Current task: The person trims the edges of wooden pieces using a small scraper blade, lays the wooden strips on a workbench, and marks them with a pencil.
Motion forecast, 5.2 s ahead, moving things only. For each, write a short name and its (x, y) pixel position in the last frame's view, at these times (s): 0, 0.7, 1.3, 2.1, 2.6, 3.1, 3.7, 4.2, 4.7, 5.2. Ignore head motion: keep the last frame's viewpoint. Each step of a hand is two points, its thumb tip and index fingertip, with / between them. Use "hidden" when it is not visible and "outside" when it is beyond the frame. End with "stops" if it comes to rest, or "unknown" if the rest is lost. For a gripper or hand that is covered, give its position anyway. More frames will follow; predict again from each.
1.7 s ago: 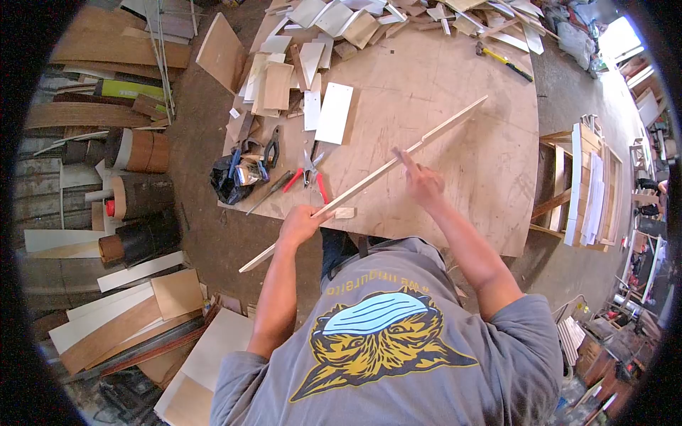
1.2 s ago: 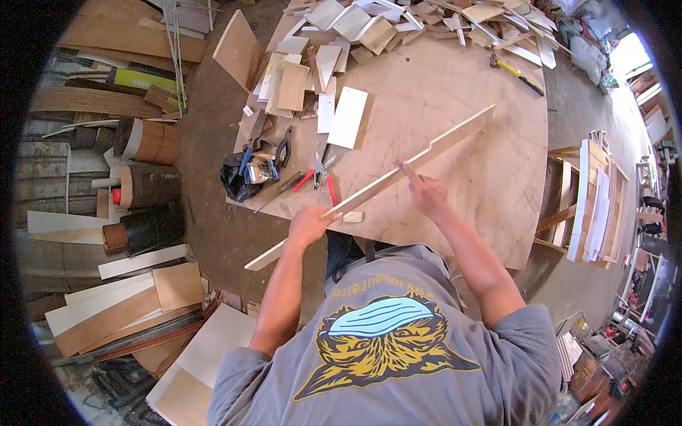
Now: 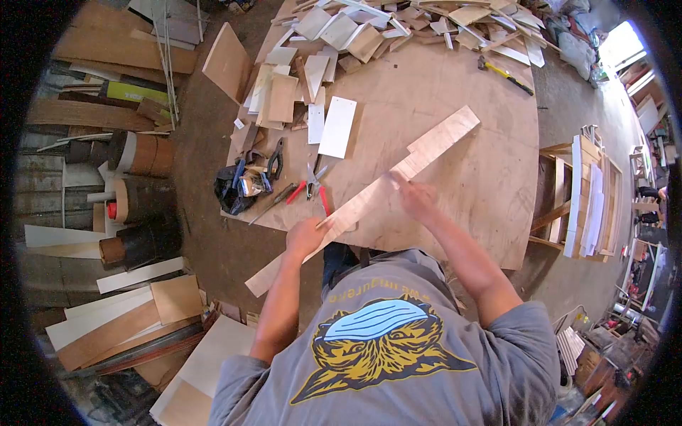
long notched plywood strip: (370, 197) (372, 197) (367, 200) (365, 200) (366, 197) (364, 194) (362, 198) (357, 198) (356, 207) (332, 186)
small metal scraper blade: (391, 176) (396, 169) (402, 168) (398, 169) (380, 179) (388, 180) (399, 180) (386, 184) (400, 165) (417, 173)
left hand: (333, 222)/(323, 226) (333, 222)/(320, 232) (332, 222)/(317, 233) (329, 223)/(315, 230) (325, 227)/(316, 225) (320, 224)/(316, 220) (324, 229)/(313, 209) (319, 228)/(310, 210) (310, 221)/(312, 201) (294, 191)/(258, 174)
right hand: (403, 188)/(399, 171) (402, 182)/(398, 167) (407, 183)/(402, 165) (403, 182)/(396, 164) (392, 194)/(384, 176) (398, 194)/(390, 177) (406, 196)/(402, 180) (398, 201)/(394, 185) (408, 176)/(409, 172) (420, 182)/(423, 182)

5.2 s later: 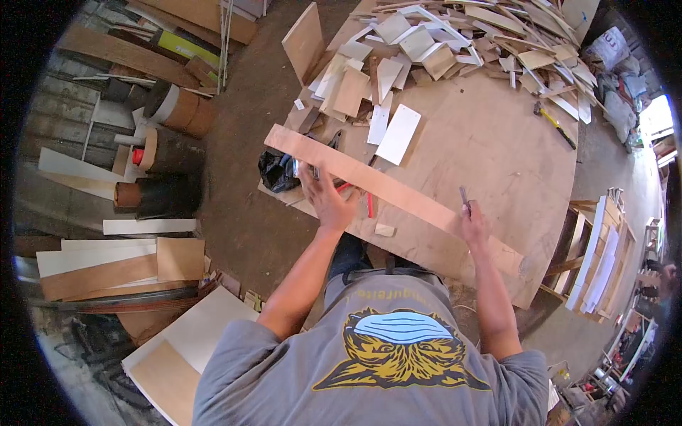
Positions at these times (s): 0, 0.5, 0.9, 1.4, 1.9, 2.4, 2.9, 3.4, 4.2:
long notched plywood strip: (389, 190) (353, 180) (348, 180) (350, 166) (355, 156) (362, 163) (441, 196) (479, 212) (466, 158)
small metal scraper blade: (465, 197) (410, 220) (406, 214) (384, 137) (365, 111) (418, 154) (471, 206) (506, 276) (485, 241)
short wooden batten: (374, 80) (374, 80) (374, 80) (374, 80) (373, 79) (381, 89) (479, 175) (509, 250) (485, 214)
left hand: (355, 185)/(327, 159) (328, 169)/(349, 167) (330, 148)/(337, 149) (339, 141)/(346, 146) (348, 136)/(356, 145) (356, 145)/(361, 152) (439, 168)/(438, 173) (477, 163)/(471, 169) (477, 105)/(472, 115)
right hand: (465, 206)/(468, 207) (414, 228)/(413, 231) (409, 224)/(409, 228) (381, 146)/(383, 150) (366, 109)/(373, 100) (381, 110)/(388, 98) (466, 205)/(479, 196) (502, 278)/(512, 271) (484, 242)/(488, 236)

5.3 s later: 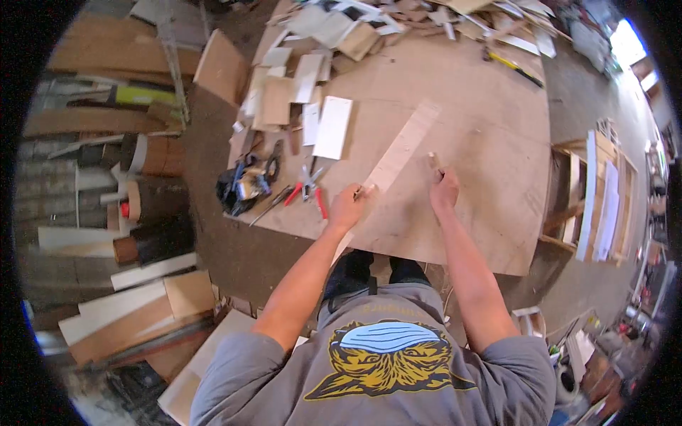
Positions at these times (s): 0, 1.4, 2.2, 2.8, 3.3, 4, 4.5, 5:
long notched plywood strip: (362, 200) (278, 211) (426, 194) (453, 178) (467, 165) stops
small metal scraper blade: (439, 175) (354, 184) (502, 206) (502, 178) (512, 157) hidden hidden hidden
short wooden batten: (436, 168) (422, 189) (508, 193) (512, 166) (518, 142) stops
left hand: (369, 190)/(360, 194) (274, 213)/(269, 219) (432, 185)/(420, 183) (458, 180)/(457, 163) (484, 168)/(483, 153) (483, 169)/(480, 156) stops
right hand: (437, 174)/(441, 172) (347, 187)/(355, 179) (500, 204)/(502, 200) (499, 174)/(499, 173) (509, 153)/(513, 153) (514, 140)/(521, 136) stops

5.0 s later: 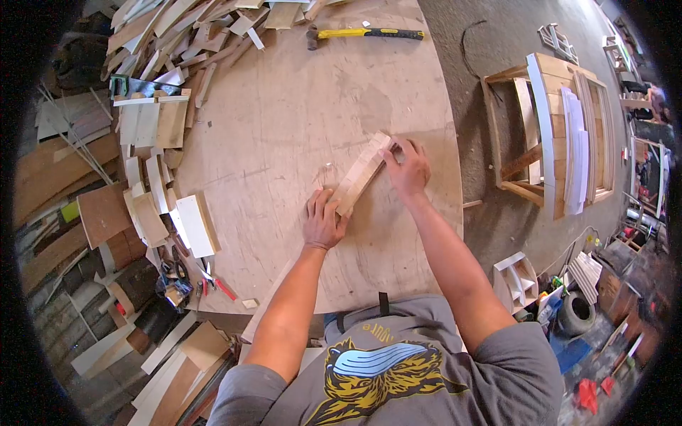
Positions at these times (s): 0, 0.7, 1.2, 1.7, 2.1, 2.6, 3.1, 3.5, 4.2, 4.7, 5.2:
long notched plywood strip: (320, 218) (319, 219) (320, 219) (318, 221) (318, 221) (313, 232) (310, 241) stops

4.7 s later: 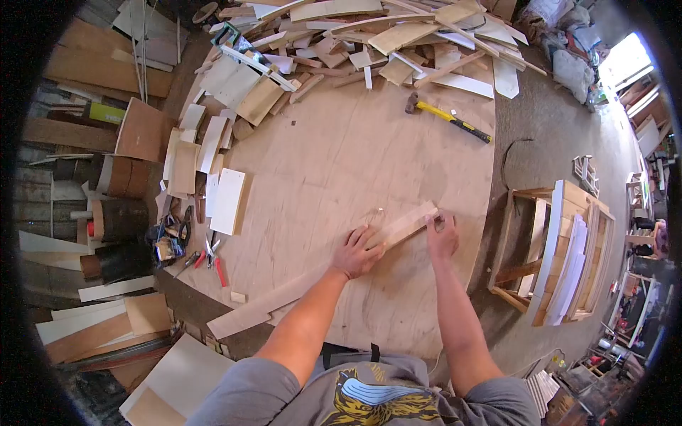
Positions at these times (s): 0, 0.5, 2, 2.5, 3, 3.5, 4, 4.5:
long notched plywood strip: (326, 268) (327, 267) (317, 281) (325, 277) (328, 274) (330, 269) (309, 293) (309, 293)
small metal scraper blade: hidden hidden hidden hidden (523, 167) (403, 284) (319, 323) (365, 260)
short wooden batten: (405, 229) (403, 230) (406, 233) (411, 228) (411, 230) (405, 233) (391, 250) (396, 246)
long thin wooden stick: hidden hidden (416, 26) (424, 28) (428, 59) (376, 126) (334, 174) (348, 220)
left hand: (379, 255)/(383, 245) (379, 256)/(385, 245) (370, 262)/(372, 252) (376, 259)/(383, 245) (378, 255)/(383, 245) (377, 257)/(379, 240) (321, 243)/(333, 245) (302, 273)/(302, 268)
right hand: (428, 218)/(440, 213) (431, 216)/(441, 211) (490, 67)/(494, 67) (503, 74)/(504, 74) (525, 155)/(520, 157) (405, 275)/(404, 268) (314, 319)/(321, 308) (362, 262)/(374, 249)

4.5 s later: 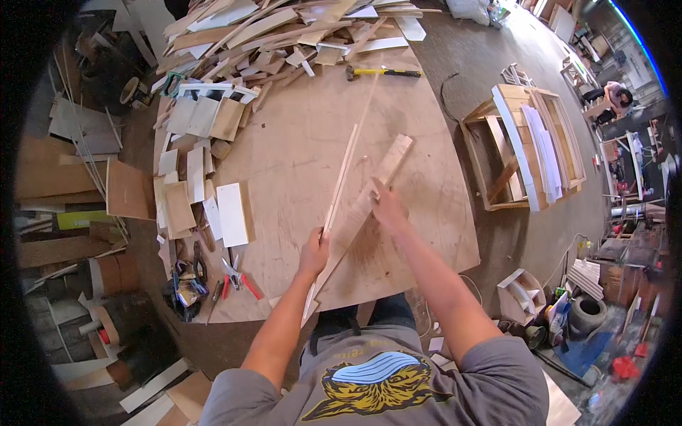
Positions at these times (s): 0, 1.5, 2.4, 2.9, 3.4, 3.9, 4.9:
long notched plywood strip: (343, 236) (343, 236) (343, 236) (343, 236) (343, 236) (343, 236) (362, 220)
short wooden batten: (392, 165) (421, 172) stops
long thin wooden stick: (342, 181) (353, 222) (350, 234) (350, 234) (350, 234) (350, 234) (360, 193)
red-handled shears: (233, 277) (233, 277) (230, 278) (219, 283) (215, 272) (216, 266) (254, 253)
dark pencil: hidden (227, 258) (225, 261) (224, 263) (241, 272) (292, 236) (439, 209)
left hand: (328, 233)/(325, 233) (311, 279)/(302, 266) (252, 284)/(246, 292) (240, 297)/(237, 299) (234, 281)/(232, 285) (239, 270)/(233, 273) (364, 212)/(361, 199)
right hand: (373, 198)/(377, 184) (350, 202)/(354, 186) (233, 264)/(225, 259) (241, 253)/(229, 251) (253, 260)/(246, 256) (307, 237)/(303, 232) (447, 206)/(443, 204)

